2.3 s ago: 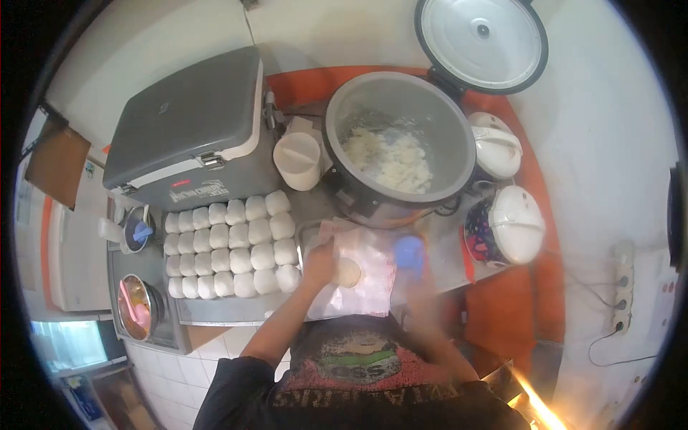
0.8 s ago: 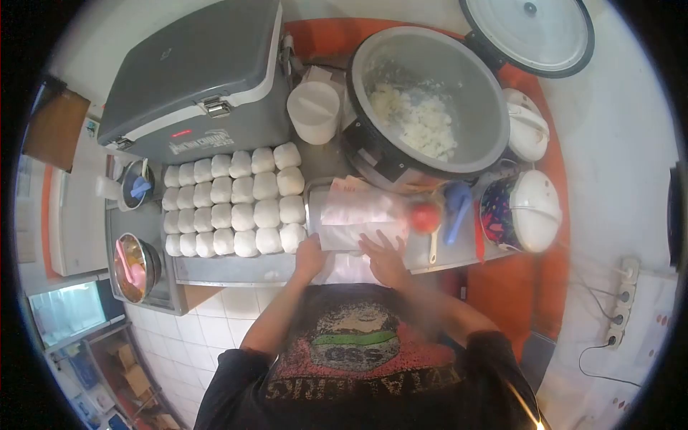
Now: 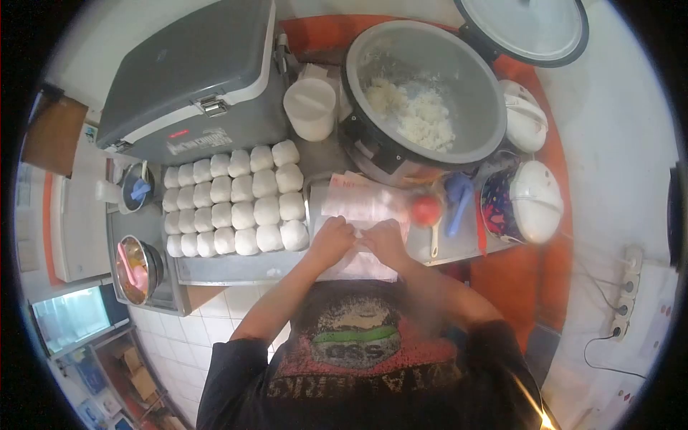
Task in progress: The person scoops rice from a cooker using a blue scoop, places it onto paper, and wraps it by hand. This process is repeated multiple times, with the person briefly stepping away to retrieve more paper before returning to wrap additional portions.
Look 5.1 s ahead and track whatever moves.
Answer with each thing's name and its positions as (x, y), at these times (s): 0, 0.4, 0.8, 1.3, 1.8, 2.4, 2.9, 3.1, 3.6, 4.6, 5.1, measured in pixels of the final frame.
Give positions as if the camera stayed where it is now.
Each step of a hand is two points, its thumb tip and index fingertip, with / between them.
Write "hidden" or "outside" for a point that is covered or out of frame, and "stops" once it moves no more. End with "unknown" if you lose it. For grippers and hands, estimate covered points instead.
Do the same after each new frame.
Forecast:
blue plastic scoop: (459, 198) (459, 198) (459, 198) (459, 198) (459, 198) (459, 198) (459, 198) (459, 198) (459, 198) (499, 207) (418, 77)
rice portion with paper wrapper: (358, 235) (359, 232) (355, 231) (356, 234) (355, 229) (339, 226) (240, 248) (208, 267) (179, 271) stops
left hand: (352, 246)/(354, 239) (340, 224)/(340, 221) (338, 225)/(339, 224) (334, 245)/(336, 236) (337, 227)/(337, 225) (328, 241)/(330, 231) (242, 258)/(233, 245) (211, 275)/(206, 264) (177, 272)/(176, 274) (281, 242)/(277, 237) (376, 124)/(356, 104)
right hand: (364, 242)/(364, 237) (383, 227)/(381, 226) (374, 222)/(373, 222) (382, 246)/(377, 232) (373, 215)/(373, 213) (331, 234)/(349, 217) (228, 244)/(248, 219) (205, 258)/(219, 237) (306, 214)/(310, 204) (477, 210)/(490, 203) (437, 79)/(438, 74)

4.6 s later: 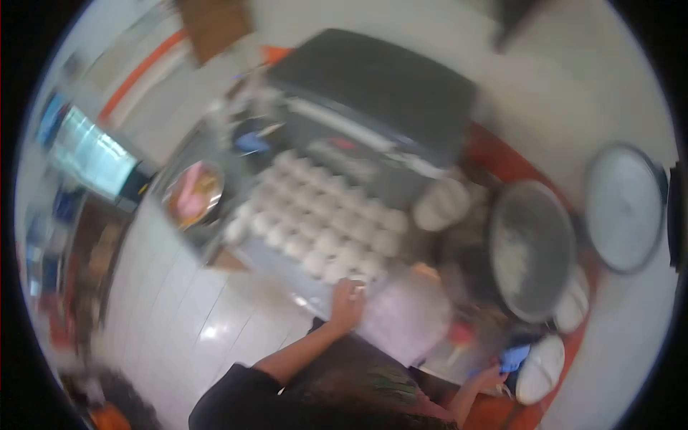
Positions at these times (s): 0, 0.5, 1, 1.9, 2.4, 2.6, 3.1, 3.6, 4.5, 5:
blue plastic scoop: (513, 360) (519, 230) (469, 225) (508, 269) (425, 332) (397, 319) (402, 316) (475, 353) (490, 341) (490, 341)
rice portion with paper wrapper: hidden hidden hidden (523, 254) (436, 323) (429, 322) (415, 319) (404, 317) stops
left hand: (360, 292)/(361, 286) (500, 267)/(497, 245) (506, 258)/(500, 238) (466, 275)/(470, 258) (384, 318)/(411, 290) (381, 313)/(409, 284) (403, 284)/(420, 276) (417, 285)/(424, 278) (387, 303)/(393, 299) (381, 311)/(382, 297)
right hand: (503, 354)/(513, 354) (538, 245)/(540, 240) (496, 240)/(496, 237) (530, 283)/(526, 279) (436, 348)/(438, 337) (409, 336)/(412, 321) (413, 343)/(419, 320) (470, 365)/(487, 357) (406, 338)/(407, 314) (414, 344)/(408, 324)

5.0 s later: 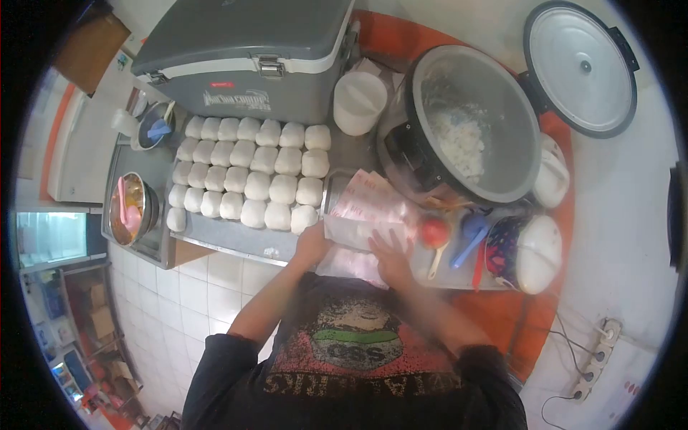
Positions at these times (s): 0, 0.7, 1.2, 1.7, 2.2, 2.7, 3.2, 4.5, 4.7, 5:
rice portion with paper wrapper: (360, 233) (368, 239) (367, 232) (365, 232) (364, 232) (364, 229) (337, 240) (191, 223) stops
left hand: (334, 237)/(330, 221) (362, 252)/(366, 240) (345, 230)/(345, 225) (349, 226)/(352, 223) (340, 240)/(347, 232) (347, 232)/(346, 229) (341, 248)/(341, 239) (189, 229)/(192, 228) (193, 228)/(192, 228) (211, 255)/(211, 257)
right hand: (385, 260)/(371, 241) (372, 253)/(373, 249) (389, 235)/(390, 232) (384, 230)/(383, 226) (389, 242)/(386, 229) (378, 219)/(383, 221) (337, 243)/(353, 219) (335, 292)/(338, 284) (361, 333)/(362, 328) (370, 338)/(369, 335)

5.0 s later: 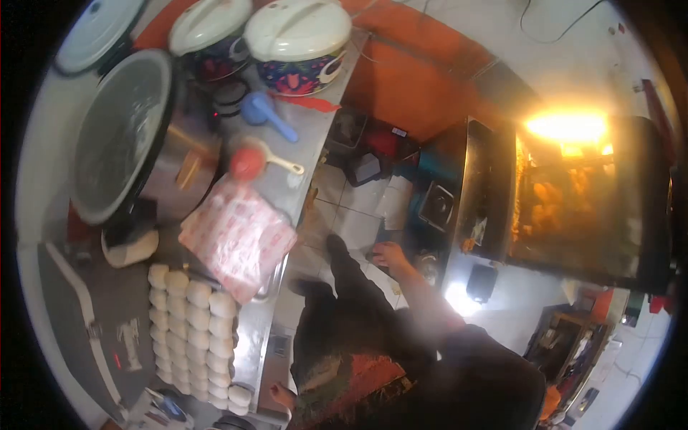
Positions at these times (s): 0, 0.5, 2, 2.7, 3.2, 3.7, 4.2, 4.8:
stack of white wrapping papers: (397, 202) (397, 202) (388, 194) (301, 354) (277, 345) (291, 344) (299, 354) (275, 392)
clear plastic sleeve: hidden hidden (392, 194) (299, 420) (268, 380) (280, 374) (287, 387) (269, 416)
left hand: (277, 383)/(280, 382) (246, 242)/(243, 245) (293, 331)/(293, 325) (253, 420)/(165, 395) (218, 374)/(202, 359) (243, 377)/(242, 374) (255, 406)/(252, 405) (258, 424)/(258, 425)
right hand: (377, 247)/(374, 246) (377, 229)/(380, 229) (388, 224)/(391, 214) (396, 406)/(392, 389) (297, 385)/(286, 358) (301, 375)/(288, 348) (329, 376)/(318, 350) (259, 403)/(261, 387)

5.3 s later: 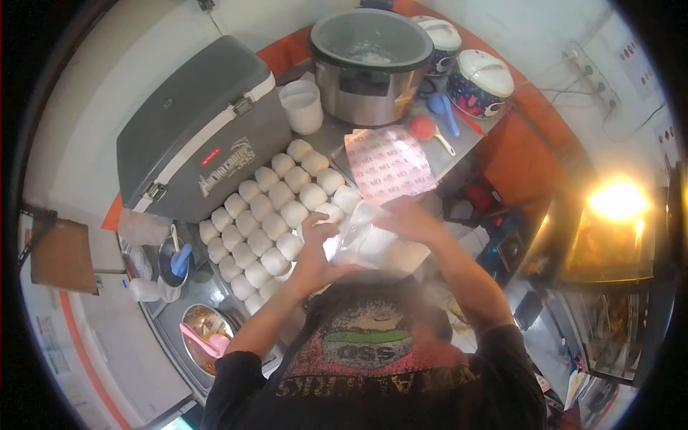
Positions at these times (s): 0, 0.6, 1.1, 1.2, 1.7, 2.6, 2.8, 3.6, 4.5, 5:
stack of white wrapping papers: (374, 243) (386, 281) (372, 276) (374, 275) (377, 276) (377, 270) (375, 273) (386, 255) (331, 208) (285, 188)
clear plastic sleeve: (368, 239) (386, 282) (371, 278) (373, 277) (377, 279) (377, 273) (375, 275) (386, 257) (363, 211) (354, 187)
left hand: (351, 256)/(336, 231) (362, 269)/(368, 265) (369, 290)/(366, 294) (376, 288)/(370, 295) (374, 286)/(370, 294) (353, 282)/(351, 282) (349, 280)/(352, 278) (353, 252)/(354, 248) (263, 214)/(275, 212) (220, 192)/(225, 183)
right hand: (374, 224)/(380, 217) (380, 255)/(375, 248) (379, 289)/(374, 294) (384, 290)/(377, 294) (384, 292)/(374, 295) (399, 269)/(396, 271) (401, 269)/(397, 272) (434, 266)/(415, 269) (440, 196)/(433, 196) (392, 169)/(387, 163)

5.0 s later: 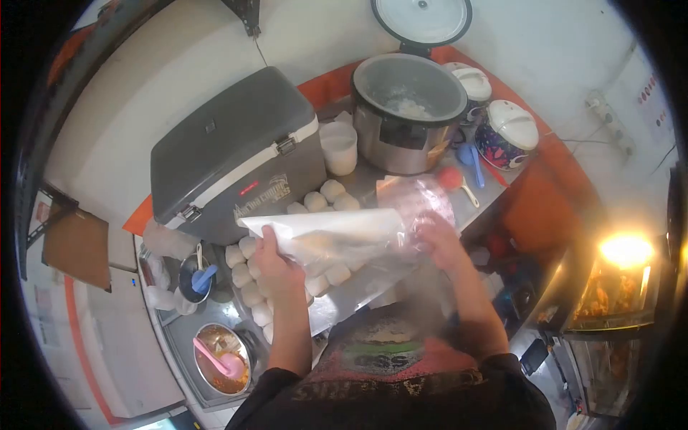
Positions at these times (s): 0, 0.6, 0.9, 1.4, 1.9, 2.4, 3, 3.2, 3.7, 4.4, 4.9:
stack of white wrapping papers: (325, 234) (337, 181) (339, 198) (383, 182) (336, 214) (343, 183) (346, 199) (379, 164) (414, 206) (464, 178) (479, 189)
clear plastic sleeve: (385, 236) (427, 208) (414, 211) (424, 203) (420, 204) (425, 202) (427, 202) (427, 202) (427, 202) (420, 217) (420, 215)
left hand: (262, 230)/(266, 221) (287, 203)/(281, 185) (300, 200)/(292, 194) (341, 177)/(336, 176) (317, 201)/(313, 203) (324, 197)/(319, 200) (333, 199)/(329, 203) (381, 172)/(379, 167) (447, 230)/(450, 214) (426, 240)/(420, 238) (407, 210)/(406, 201)
right hand: (424, 225)/(420, 218) (473, 198)/(471, 195) (462, 184)/(458, 182) (384, 228)/(381, 219) (389, 223)/(383, 223) (402, 203)/(394, 193) (458, 238)/(459, 234) (453, 240)/(452, 235) (456, 212)/(447, 213) (484, 168)/(479, 159) (498, 177)/(493, 168)

